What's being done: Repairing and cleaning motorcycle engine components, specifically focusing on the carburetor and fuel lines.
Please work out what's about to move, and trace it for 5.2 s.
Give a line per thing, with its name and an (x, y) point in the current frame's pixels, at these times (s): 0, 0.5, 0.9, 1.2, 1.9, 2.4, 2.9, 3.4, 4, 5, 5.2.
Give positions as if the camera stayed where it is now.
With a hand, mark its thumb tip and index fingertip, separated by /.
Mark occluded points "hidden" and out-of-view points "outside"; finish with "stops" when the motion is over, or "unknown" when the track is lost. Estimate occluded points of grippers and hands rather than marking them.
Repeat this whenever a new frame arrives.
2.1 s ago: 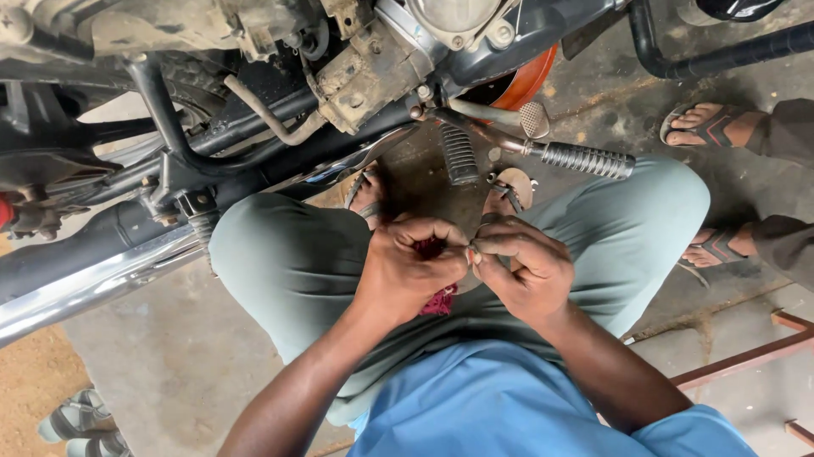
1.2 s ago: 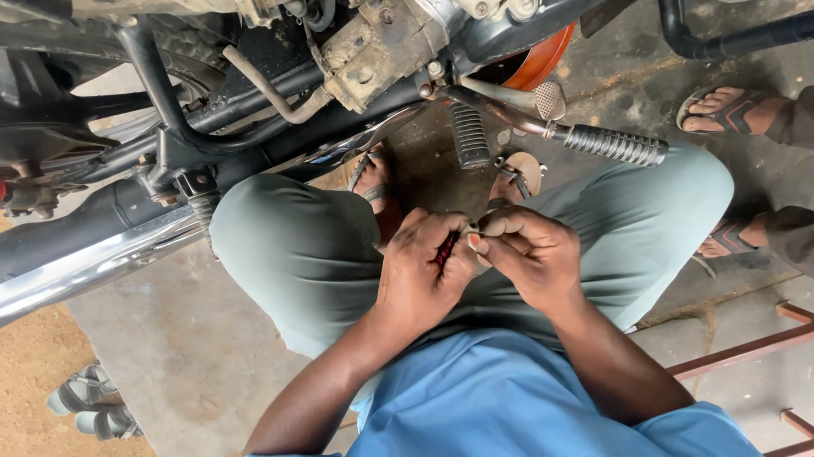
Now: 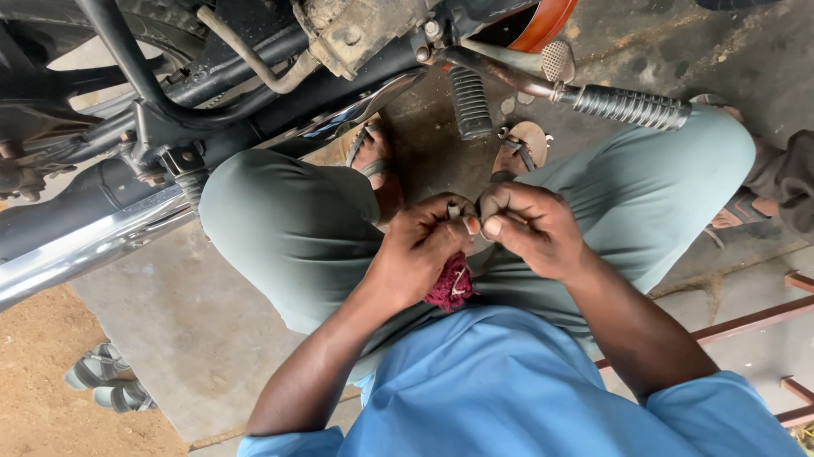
grey rubber fuel hose: (454, 211) (416, 175) (411, 160) (418, 164) (406, 144) (445, 223) (443, 185) (448, 192) (454, 231) (451, 225) (445, 208)
maroon cotton rag: (449, 282) hidden hidden hidden hidden (453, 264) (448, 251) (448, 249) (461, 279) (454, 277) (443, 263)
left hand: (473, 227)/(474, 234) (481, 228)/(478, 203) (488, 225)/(483, 201) (491, 222)/(482, 196) (476, 222)/(474, 204) (472, 225)/(472, 210) (476, 229)/(472, 221) (485, 227)/(478, 210) (481, 234)/(478, 225) (484, 238)/(480, 222) (450, 219)/(455, 192)
right hand: (488, 224)/(491, 229) (492, 209)/(488, 211) (502, 213)/(494, 219) (505, 209)/(501, 217) (493, 211)/(484, 200) (493, 218)/(488, 206) (491, 221)/(486, 206) (497, 213)/(493, 205) (496, 227)/(497, 217) (500, 226)/(495, 219) (537, 202)/(534, 196)

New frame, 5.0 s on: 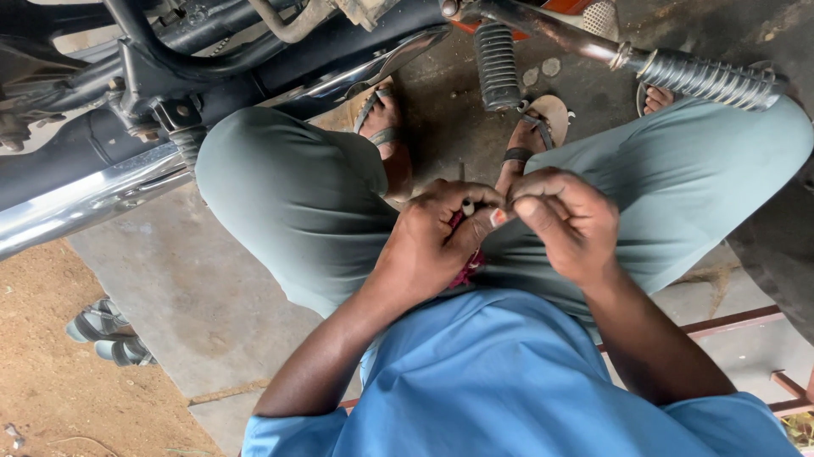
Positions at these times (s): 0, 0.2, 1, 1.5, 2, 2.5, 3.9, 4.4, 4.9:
grey rubber fuel hose: (466, 203) (460, 184) (461, 243) (466, 205) (460, 195) (547, 145) (530, 199) (526, 203) (437, 179)
maroon cotton rag: (467, 260) (455, 245) (439, 279) (367, 267) (354, 257) (498, 289) (511, 248) (508, 248) hidden
small wire hose clip: hidden hidden hidden hidden hidden hidden (532, 199) (528, 197) (519, 210)
left hand: (502, 219)/(498, 200) (465, 197)/(472, 166) (410, 245)/(415, 229) (333, 233)/(331, 211) (304, 222)/(302, 193) (515, 242)/(512, 203) (529, 211)/(533, 199) (519, 216)/(525, 195) (491, 225)/(518, 207)
right hand: (519, 205)/(514, 198) (561, 179)/(558, 173) (481, 192)/(470, 195) (580, 178)/(551, 159) (605, 177)/(589, 152) (537, 207)/(546, 184) (551, 202)/(548, 191) (536, 204)/(531, 193) (525, 213)/(533, 200)

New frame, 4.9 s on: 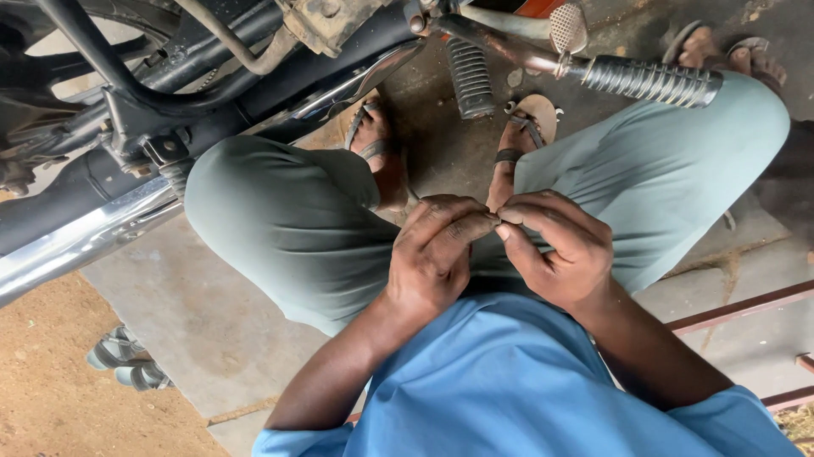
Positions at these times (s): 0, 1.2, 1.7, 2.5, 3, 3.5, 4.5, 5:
grey rubber fuel hose: (411, 193) (415, 202) (404, 238) (588, 341) (455, 115) (426, 54) (413, 71) (407, 70)
maroon cotton rag: hidden hidden (405, 254) (341, 314) (434, 181) (432, 141) (419, 138) (419, 139)
left hand: (468, 234)/(490, 216) (497, 253)/(512, 223) (336, 184)/(342, 145) (419, 338)/(383, 279) (423, 72)/outside (398, 9)/outside (380, 39)/outside (378, 39)/outside
right hand: (501, 219)/(506, 207) (533, 229)/(542, 215) (564, 285)/(566, 270) (723, 392)/outside (583, 216)/(595, 189) (544, 189)/(557, 154) (584, 206)/(596, 167) (563, 196)/(574, 171)

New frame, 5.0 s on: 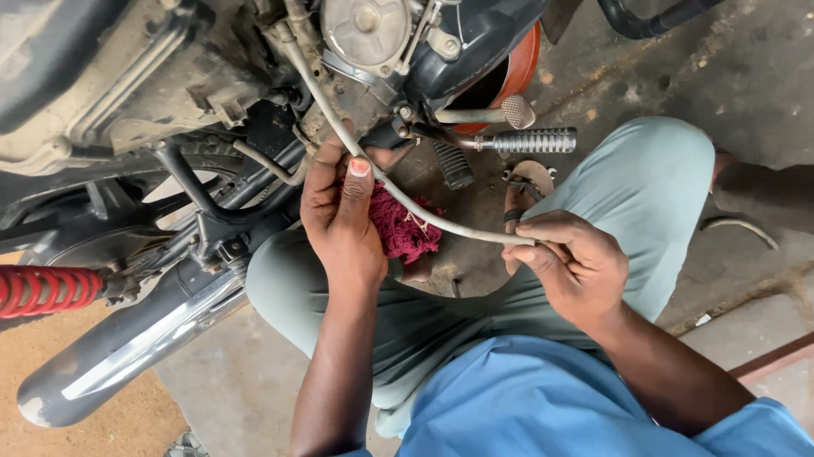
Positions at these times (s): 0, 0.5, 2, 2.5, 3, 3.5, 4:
grey rubber fuel hose: (384, 180) (371, 185) (362, 102) (357, 109) (338, 120) (344, 112) (328, 82)
maroon cotton rag: (401, 223) (384, 227) (379, 144) (365, 149) (371, 162) (366, 153) (352, 148)
left hand: (360, 165)/(346, 131) (343, 164)/(333, 130) (338, 76)/(329, 52) (324, 73)/(297, 46) (319, 97)/(294, 64) (315, 91)/(300, 65) (321, 94)/(309, 68)
right hand: (521, 251)/(525, 230) (497, 272)/(490, 236) (414, 145)/(407, 136) (406, 167)/(400, 158) (406, 168)/(405, 154) (398, 158)/(399, 140) (359, 117)/(363, 103)

